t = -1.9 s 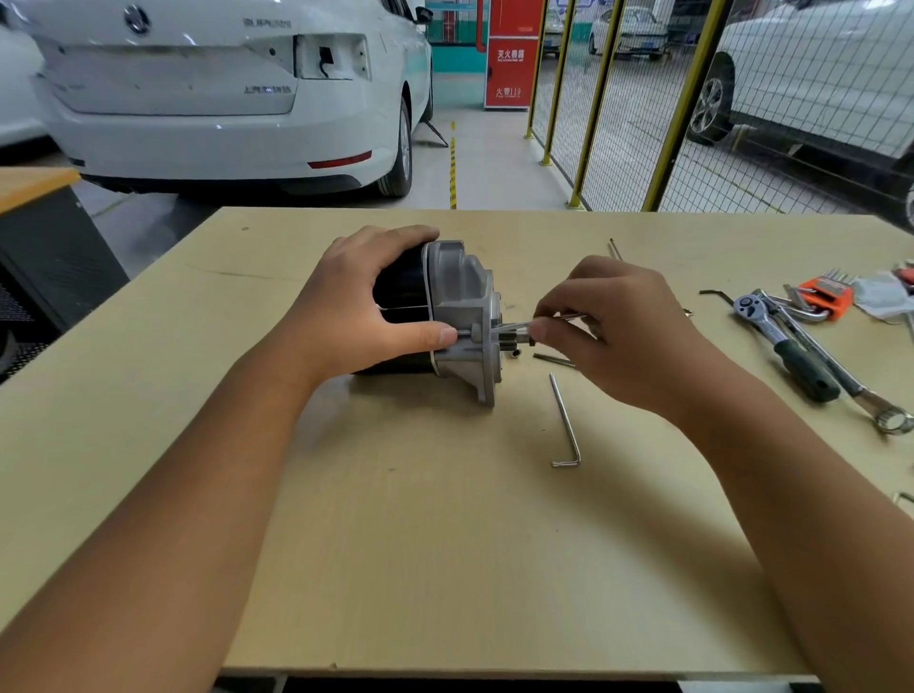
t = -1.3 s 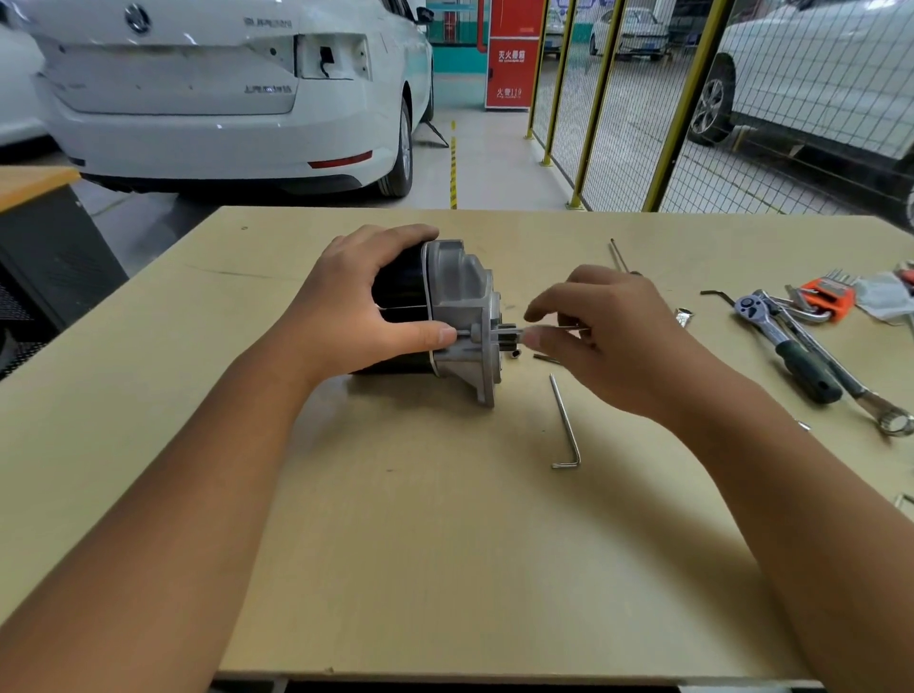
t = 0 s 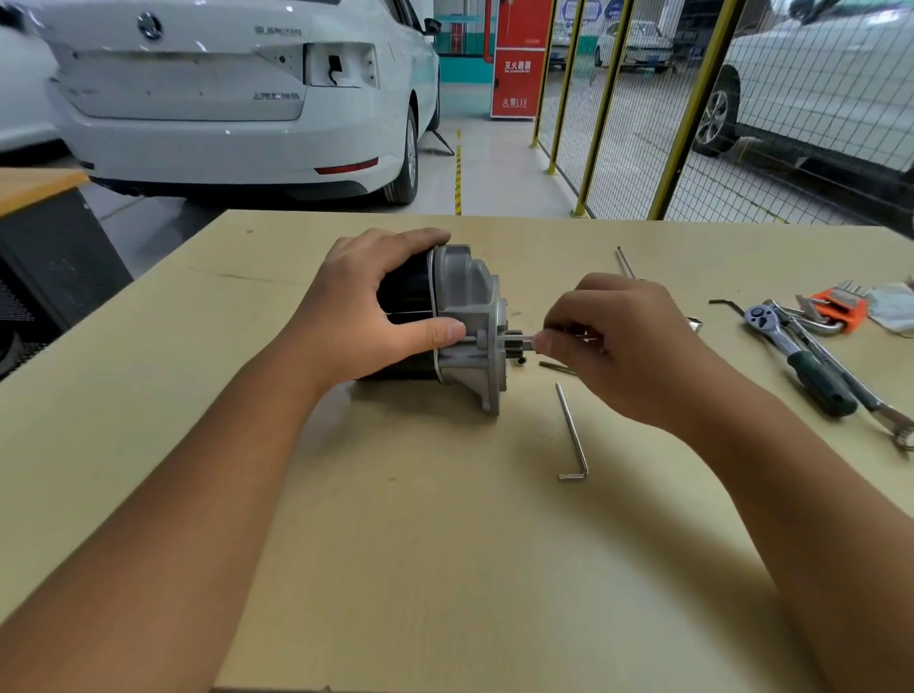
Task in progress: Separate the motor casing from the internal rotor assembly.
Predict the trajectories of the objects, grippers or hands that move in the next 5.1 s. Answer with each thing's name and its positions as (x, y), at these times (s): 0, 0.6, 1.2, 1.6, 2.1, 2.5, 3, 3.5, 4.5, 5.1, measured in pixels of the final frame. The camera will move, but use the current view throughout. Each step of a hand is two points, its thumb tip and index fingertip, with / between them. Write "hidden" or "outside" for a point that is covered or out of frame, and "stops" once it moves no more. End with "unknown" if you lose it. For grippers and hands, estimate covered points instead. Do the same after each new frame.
long silver L-shaped hex key: (566, 337) (566, 338) (583, 328) (582, 327) (588, 324) (576, 334) (563, 332) (562, 337) (556, 343) (553, 342)
left hand: (458, 326)/(445, 233) (475, 323)/(462, 238) (521, 339)/(513, 340) (522, 335)/(511, 336) (517, 334)/(507, 332) (524, 340)/(513, 337) (424, 293)/(402, 220) (461, 292)/(434, 245) (450, 272)/(436, 248) (463, 322)/(434, 235)
right hand: (537, 335)/(549, 344) (539, 343)/(547, 339) (635, 242)/(632, 294) (616, 311)/(608, 332) (621, 299)/(625, 353) (585, 297)/(585, 365) (566, 329)/(575, 342) (555, 339)/(560, 350) (534, 347)/(543, 347) (524, 340)/(529, 341)

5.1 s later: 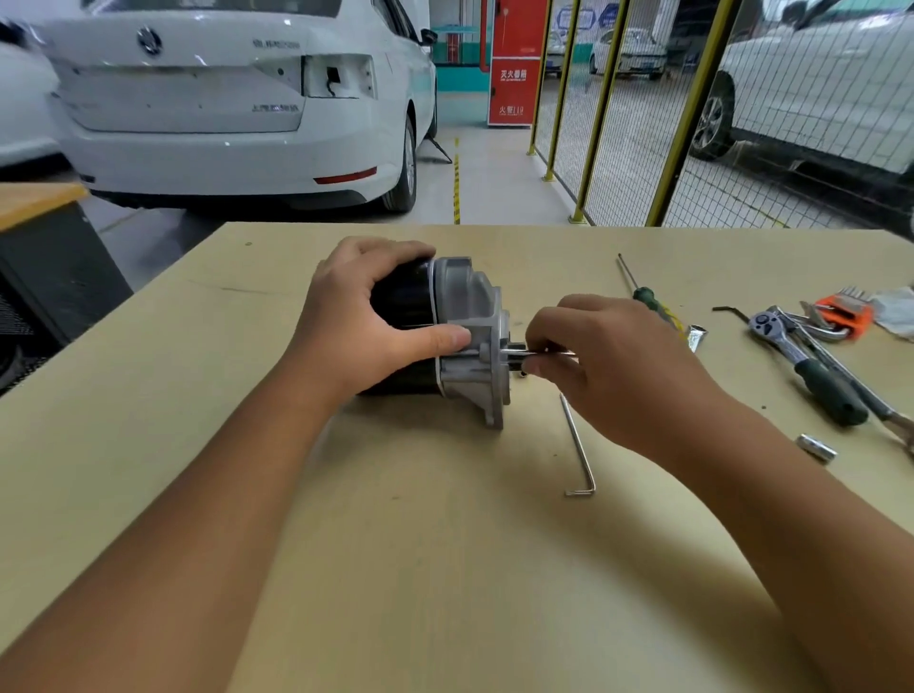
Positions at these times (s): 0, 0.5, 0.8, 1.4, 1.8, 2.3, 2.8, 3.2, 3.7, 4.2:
long silver L-shaped hex key: (557, 354) (542, 346) (529, 349) (533, 352) (532, 350) (532, 345) (560, 342) (556, 345) (564, 347) (568, 343)
left hand: (464, 335)/(433, 247) (469, 355)/(438, 247) (470, 349)/(440, 247) (464, 348)/(438, 246) (463, 340)/(438, 246) (465, 348)/(439, 248) (464, 354)/(440, 247) (461, 344)/(440, 247) (462, 350)/(439, 248) (462, 353)/(440, 247)
right hand: (527, 353)/(532, 354) (523, 337)/(524, 333) (527, 338)/(528, 346) (525, 339)/(528, 343) (534, 341)/(534, 353) (529, 343)/(538, 352) (529, 342)/(542, 337) (551, 337)/(551, 345) (547, 339)/(554, 356) (539, 351)/(551, 347)

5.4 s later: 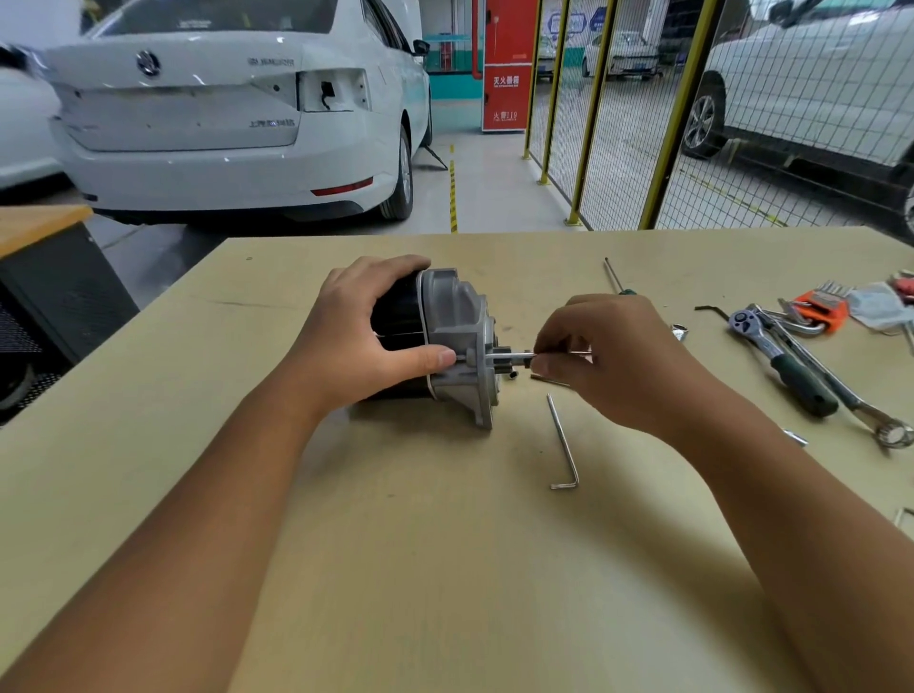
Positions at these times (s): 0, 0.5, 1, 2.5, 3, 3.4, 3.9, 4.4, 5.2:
left hand: (449, 351)/(427, 259) (451, 358)/(428, 258) (450, 357)/(428, 260) (434, 322)/(423, 262) stops

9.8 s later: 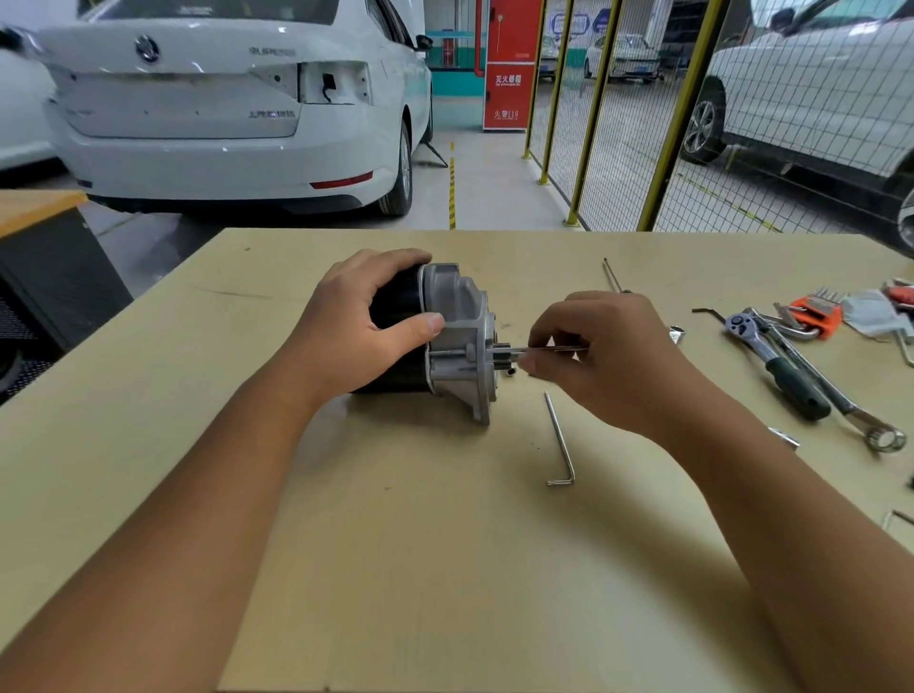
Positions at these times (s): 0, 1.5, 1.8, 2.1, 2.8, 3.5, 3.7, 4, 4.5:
right hand: (522, 355)/(532, 356) (533, 354)/(542, 369) (531, 358)/(537, 357) (528, 343)/(540, 351) (535, 346)/(539, 349) (539, 353)/(542, 348) (537, 349)/(539, 355) (544, 345)/(543, 353) (534, 342)/(535, 355)

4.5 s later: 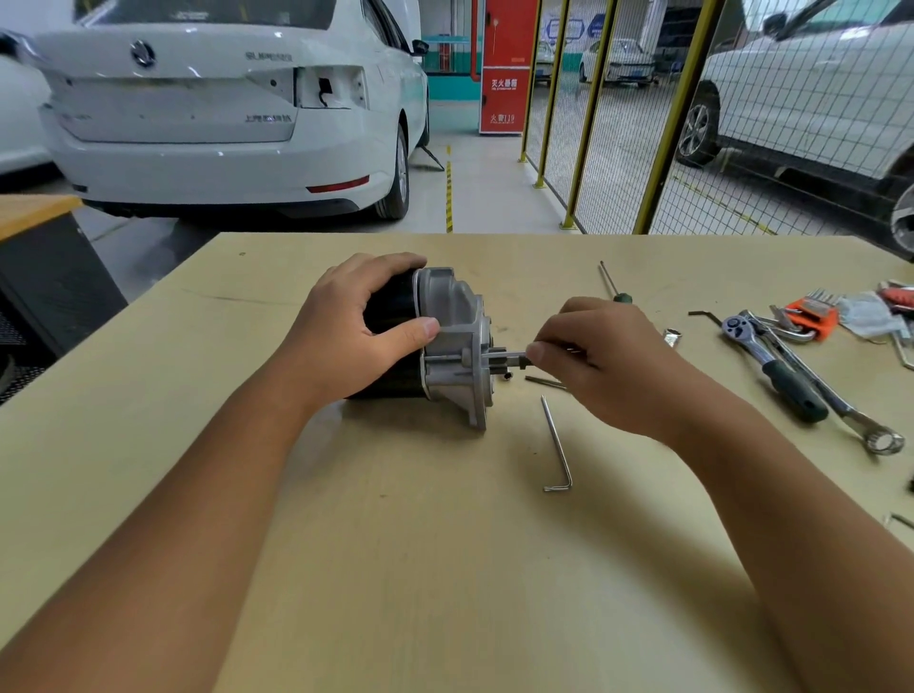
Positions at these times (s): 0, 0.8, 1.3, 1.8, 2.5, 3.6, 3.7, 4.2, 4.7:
left hand: (430, 321)/(422, 260) (407, 291)/(420, 258) (404, 292)/(418, 260) (443, 330)/(425, 259) (447, 343)/(424, 258) (436, 328)/(423, 260) stops
right hand: (530, 346)/(532, 359) (519, 363)/(525, 360) (531, 358)/(541, 374) (528, 346)/(535, 357) (536, 345)/(538, 357) (529, 366)/(538, 358) (522, 352)/(528, 353) (528, 362)/(534, 358) (532, 348)/(538, 362)

